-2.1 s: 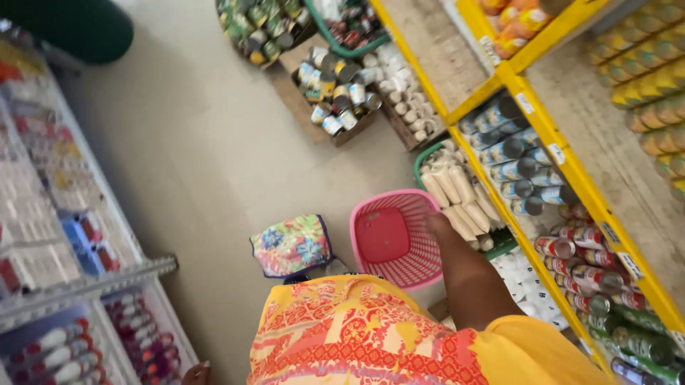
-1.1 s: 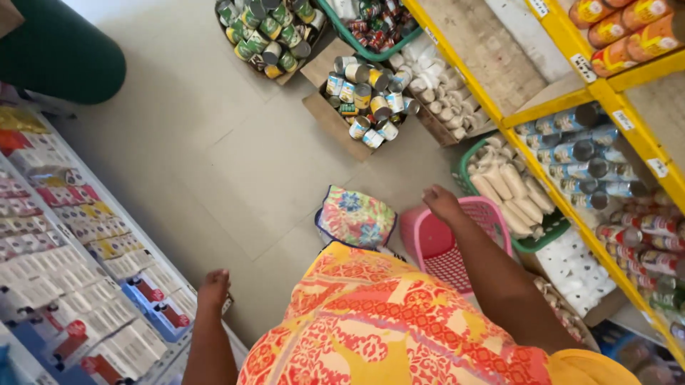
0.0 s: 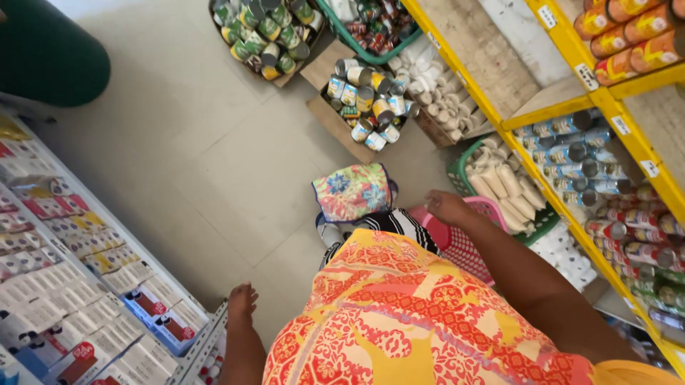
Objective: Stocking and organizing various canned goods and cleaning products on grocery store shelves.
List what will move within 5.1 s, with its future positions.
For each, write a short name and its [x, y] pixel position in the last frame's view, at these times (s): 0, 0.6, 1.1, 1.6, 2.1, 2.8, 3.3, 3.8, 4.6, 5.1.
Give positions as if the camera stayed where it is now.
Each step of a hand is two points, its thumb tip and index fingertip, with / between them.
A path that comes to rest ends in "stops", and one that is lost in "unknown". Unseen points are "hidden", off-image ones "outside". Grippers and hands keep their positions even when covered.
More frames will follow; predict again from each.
pink plastic basket: [467, 240] [465, 227] [466, 208] [468, 189] [470, 169] stops
yellow-label can: [382, 111] [382, 111] [382, 111] [382, 111] [382, 111] [382, 111] [382, 111] [383, 104] [382, 104] [448, 45]
left hand: [250, 280]/[252, 282] [275, 240]/[274, 248] [333, 173]/[326, 174] [325, 101]/[322, 103] [352, 70]/[350, 66] [370, 63]/[368, 56] [383, 84]/[383, 73] [369, 74]/[378, 68] [373, 73]/[373, 62] [365, 87]/[365, 82]
right hand: [428, 207]/[428, 198] [472, 212]/[473, 215] [505, 176]/[508, 178] [444, 142]/[441, 143] [399, 108]/[398, 104] [418, 79]/[416, 77] [407, 83]/[406, 79] [385, 121]/[387, 96] [379, 113]/[386, 99] [460, 43]/[462, 39]

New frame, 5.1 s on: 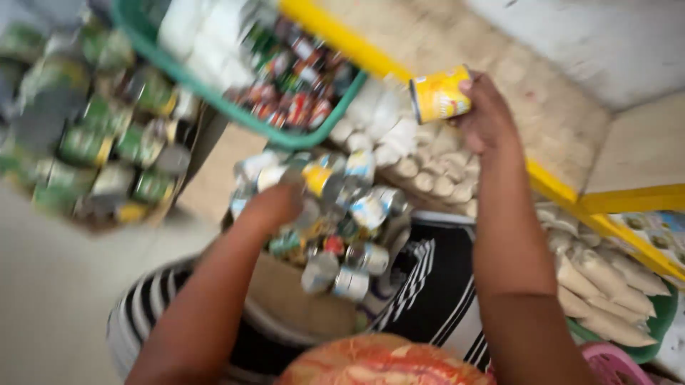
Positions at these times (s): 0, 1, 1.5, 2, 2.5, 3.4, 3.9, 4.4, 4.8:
yellow-label can: [441, 95] [477, 66] [483, 41] [494, 18] outside stops
yellow-label can: [308, 216] [305, 210] [300, 212] [304, 218] [307, 158] outside outside outside outside
left hand: [301, 203]/[298, 191] [293, 215]/[300, 189] [289, 214]/[302, 193] [294, 227]/[305, 196] [302, 174]/[278, 142] [250, 130]/[263, 119] [249, 131]/[262, 120] [255, 138]/[269, 136] [265, 147]/[275, 145]
right hand: [464, 83]/[460, 73] [457, 83]/[512, 45] [468, 58]/[497, 58] [446, 59]/[474, 33] [350, 167]/[337, 111] [471, 22]/[442, 5] [502, 15]/[553, 12] [485, 16]/[511, 12] [493, 1]/[522, 2]

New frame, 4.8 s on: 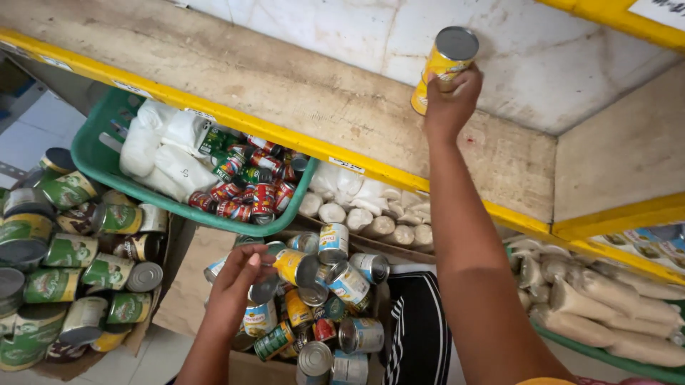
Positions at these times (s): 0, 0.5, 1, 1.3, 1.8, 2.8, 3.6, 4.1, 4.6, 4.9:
yellow-label can: [449, 59] [455, 56] [490, 92] [455, 96] stops
light blue-label can: [348, 283] [348, 283] [348, 283] [348, 283] [348, 283] [339, 276] [458, 126] [468, 132] [531, 125] [540, 121]
left hand: [254, 258]/[265, 250] [280, 274]/[279, 269] [289, 280]/[283, 269] [287, 285]/[279, 270] [281, 280]/[285, 266] [282, 273]/[288, 258] [294, 280]/[293, 262] [300, 293]/[302, 255] [288, 288]/[293, 249] [293, 278]/[285, 244]
right hand: [430, 78]/[456, 75] [435, 76]/[479, 55] [469, 97]/[506, 96] [439, 110]/[469, 99] [393, 179]/[411, 160] [356, 285]/[331, 256] [456, 155]/[471, 107] [426, 154]/[438, 127] [482, 146]/[502, 125] [487, 145]/[502, 130]

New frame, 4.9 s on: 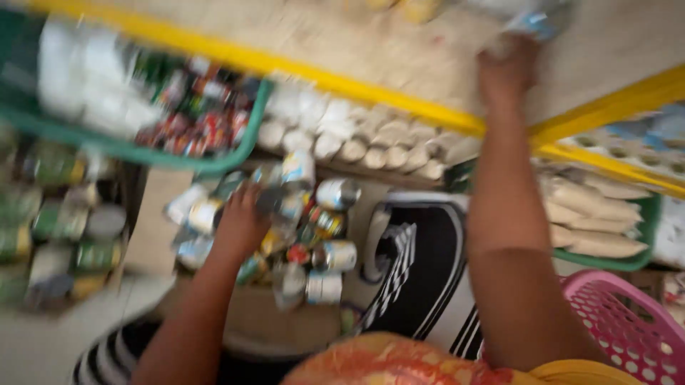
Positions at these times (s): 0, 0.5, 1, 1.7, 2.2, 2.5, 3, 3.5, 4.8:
light blue-label can: [538, 21] [552, 9] stops
light blue-label can: [298, 171] [299, 171] [299, 170] outside outside [501, 2] [488, 1] outside hidden
right hand: [475, 56]/[494, 36] [313, 171]/[300, 144] [307, 181]/[288, 143] outside outside/[524, 25] outside/[503, 11] [475, 16]/[474, 22] [475, 17]/outside [329, 149]/[326, 134]

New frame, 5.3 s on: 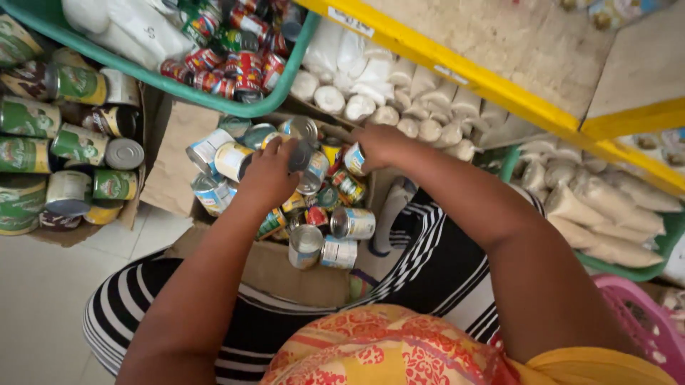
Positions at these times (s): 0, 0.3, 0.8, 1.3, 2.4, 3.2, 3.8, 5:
light blue-label can: [356, 159] [381, 111] [588, 24] [600, 24] outside outside outside outside
left hand: [300, 177]/[293, 137] [298, 175]/[291, 135] [296, 171]/[288, 132] [297, 168]/[292, 128] [319, 206]/[319, 169] [316, 226]/[330, 192] [312, 224]/[325, 189] [322, 222]/[334, 186]
right hand: [365, 170]/[355, 138] [394, 128]/[382, 85] [567, 37]/outside [617, 20]/outside outside [649, 154]/outside [671, 113]/outside [666, 86]/outside

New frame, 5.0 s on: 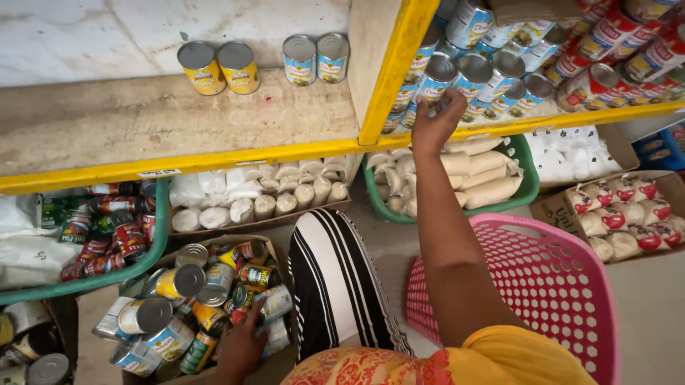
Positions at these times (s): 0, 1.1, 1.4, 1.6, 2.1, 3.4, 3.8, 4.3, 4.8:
light blue-label can: [333, 59] [333, 59] [333, 59] [333, 59] [333, 59] [333, 59] [333, 59] [329, 50] [393, 126]
light blue-label can: [300, 61] [299, 56] [304, 65] [313, 99] [487, 30] [470, 54] [443, 69] stops
right hand: [418, 99]/[445, 91] [290, 84]/[306, 53] [296, 86]/[312, 76] [307, 120]/[331, 105] [476, 41]/[522, 30] [448, 56]/[459, 46] [308, 102]/[324, 62] [317, 69]/[334, 51] [383, 131]/[428, 114]

